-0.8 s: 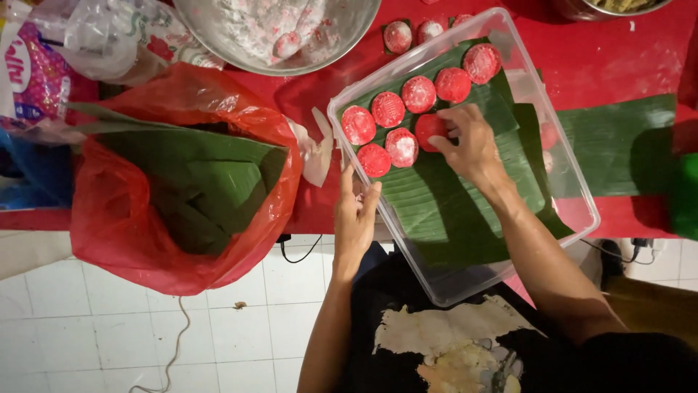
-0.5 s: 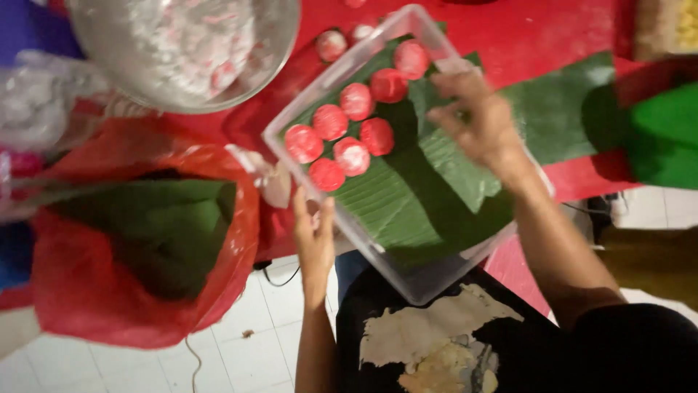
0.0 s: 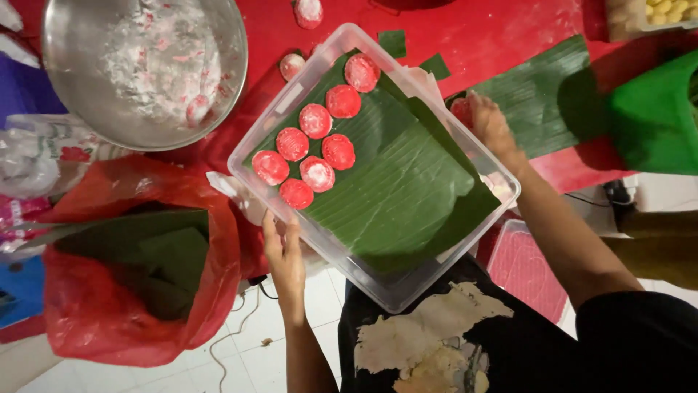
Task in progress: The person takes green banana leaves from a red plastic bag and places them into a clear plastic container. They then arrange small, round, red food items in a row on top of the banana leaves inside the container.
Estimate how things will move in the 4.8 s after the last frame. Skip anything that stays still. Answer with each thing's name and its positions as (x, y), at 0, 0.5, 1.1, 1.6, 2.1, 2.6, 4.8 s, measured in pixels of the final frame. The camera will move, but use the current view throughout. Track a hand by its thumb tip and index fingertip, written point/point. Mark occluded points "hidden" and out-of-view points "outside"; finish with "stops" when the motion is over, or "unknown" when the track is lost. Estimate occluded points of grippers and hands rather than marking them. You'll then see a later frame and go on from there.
clear plastic container lined with banana leaf: (374, 167) (372, 166) (363, 173) (363, 174) (369, 167) (379, 166) (346, 195)
round red cake: (461, 111) (465, 109) (388, 113) (363, 132) stops
flour-dusted round red cake: (471, 141) (471, 141) (471, 141) (471, 141) (471, 141) (473, 142) (378, 118)
left hand: (291, 220)/(271, 207) (286, 218)/(276, 199) (285, 219)/(268, 204) (286, 219)/(267, 205) (291, 219)/(272, 203) (300, 214)/(279, 199) (272, 265)/(258, 245)
right hand: (455, 120)/(470, 92) (451, 119)/(469, 104) (382, 143)/(386, 99) (364, 150)/(364, 110) (502, 102)/(506, 85) (468, 140)/(477, 138) (373, 116)/(362, 85)

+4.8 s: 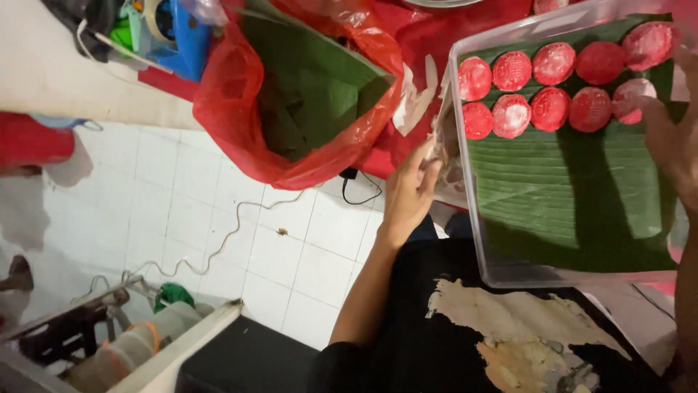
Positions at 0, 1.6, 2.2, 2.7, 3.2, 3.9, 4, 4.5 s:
clear plastic container lined with banana leaf: (578, 147) (562, 156) (574, 161) outside outside outside outside outside
left hand: (437, 163)/(434, 138) (441, 150)/(444, 104) (475, 158)/(465, 144) (578, 189)/(560, 172) (679, 202)/(666, 184) (659, 177)/(642, 165) (653, 174)/(637, 160) (591, 155)/(582, 157)
right hand: (638, 94)/(673, 52) (677, 250)/(683, 265) (671, 249)/(636, 275) outside outside outside outside outside

